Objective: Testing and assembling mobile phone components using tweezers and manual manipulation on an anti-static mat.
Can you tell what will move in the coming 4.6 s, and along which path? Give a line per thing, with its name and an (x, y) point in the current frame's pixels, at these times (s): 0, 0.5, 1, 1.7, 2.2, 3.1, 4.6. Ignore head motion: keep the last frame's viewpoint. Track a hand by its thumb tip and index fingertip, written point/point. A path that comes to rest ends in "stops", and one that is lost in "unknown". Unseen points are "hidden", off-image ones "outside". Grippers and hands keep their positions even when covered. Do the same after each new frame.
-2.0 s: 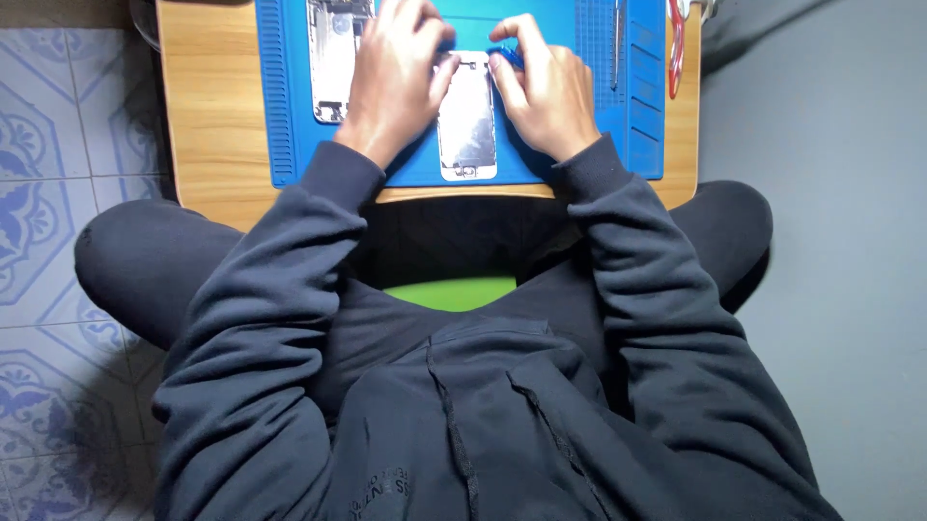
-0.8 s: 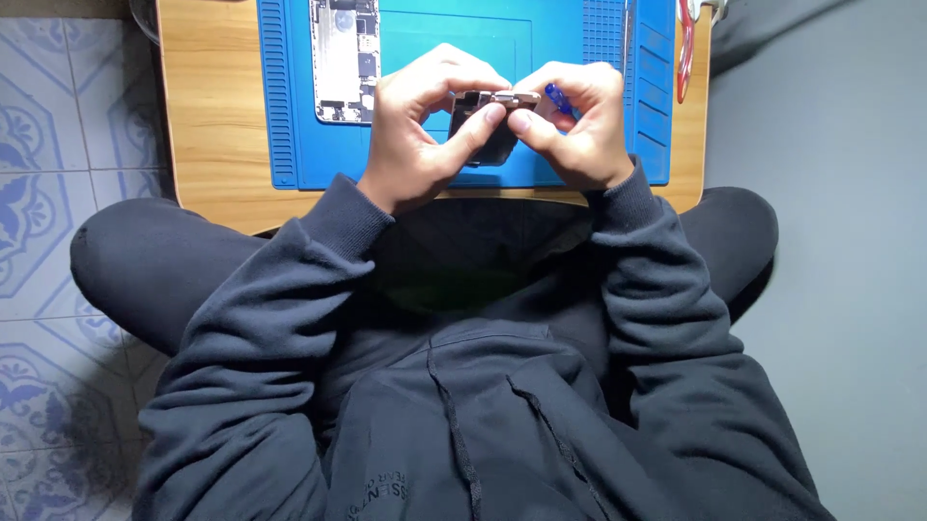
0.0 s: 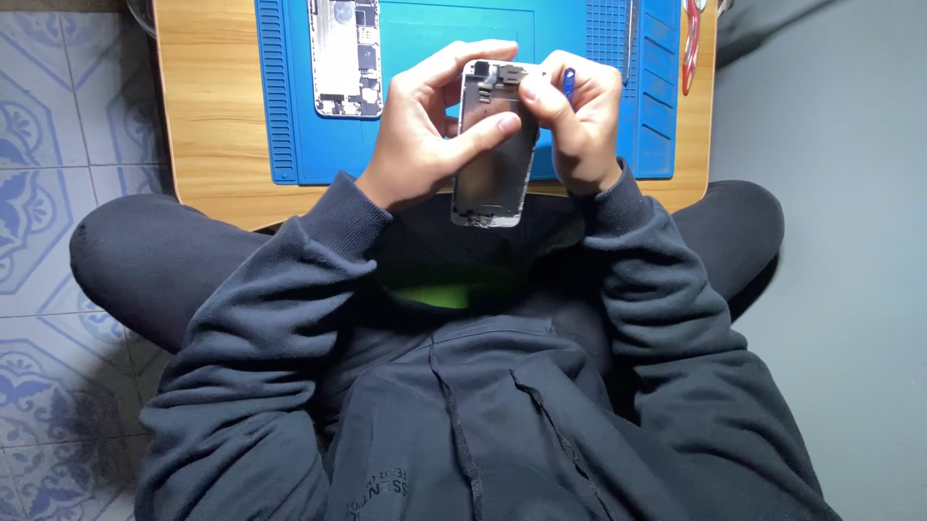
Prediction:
white phone display assembly: (495, 145) (481, 125) (478, 113) (479, 116) (480, 115) (484, 88) (478, 106)
small blue screwdriver: (568, 87) (546, 80) (552, 74) (558, 64) (562, 65) (542, 80) (531, 89)
left hand: (517, 119)/(512, 54) (484, 83)/(466, 15) (475, 77)/(460, 30) (478, 82)/(469, 36) (478, 85)/(467, 39) (489, 90)/(487, 70) (476, 74)/(491, 47)
right hand: (529, 83)/(538, 113) (507, 63)/(523, 105) (510, 63)/(511, 93) (520, 56)/(528, 100) (525, 58)/(534, 98) (507, 63)/(506, 95) (485, 96)/(480, 89)

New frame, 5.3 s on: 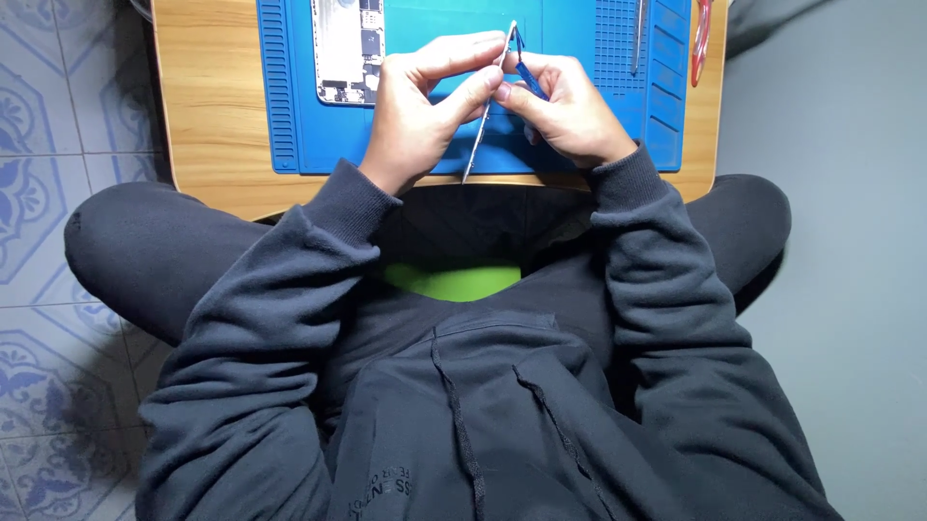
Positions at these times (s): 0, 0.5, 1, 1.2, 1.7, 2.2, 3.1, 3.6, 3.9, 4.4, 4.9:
small blue screwdriver: (530, 81) (541, 73) (558, 49) (561, 42) (569, 23) (556, 4) hidden hidden hidden hidden hidden
left hand: (499, 78)/(505, 46) (475, 54)/(484, 30) (468, 67)/(469, 18) (460, 67)/(459, 19) (467, 84)/(452, 17) (464, 95)/(445, 37) (500, 135)/(484, 60) (512, 133)/(493, 69) (527, 156)/(528, 203) (454, 110)/(478, 148) (570, 86)/(533, 112)
right hand: (492, 87)/(477, 77) (497, 74)/(501, 90) (524, 41)/(533, 74) (597, 2)/(564, 28) outside (577, 8)/(589, 1) unknown

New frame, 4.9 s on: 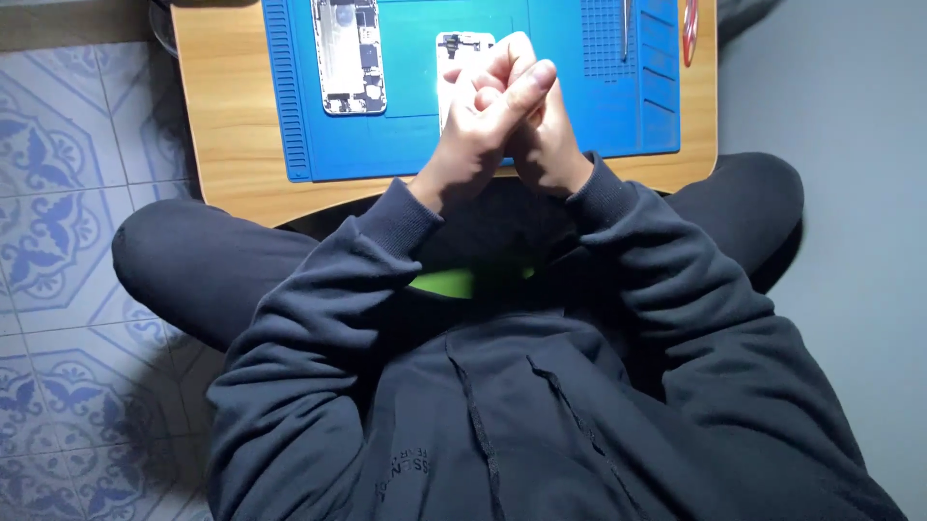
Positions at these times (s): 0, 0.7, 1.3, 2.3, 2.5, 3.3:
metal tweezers: (624, 22) (624, 22) (624, 22) outside outside outside
left hand: (547, 69)/(517, 98) (492, 99)/(522, 113) (488, 84)/(493, 117) (497, 91)/(462, 34) stops
right hand: (481, 94)/(497, 97) (490, 109)/(488, 84) (499, 80)/(507, 82) outside outside outside

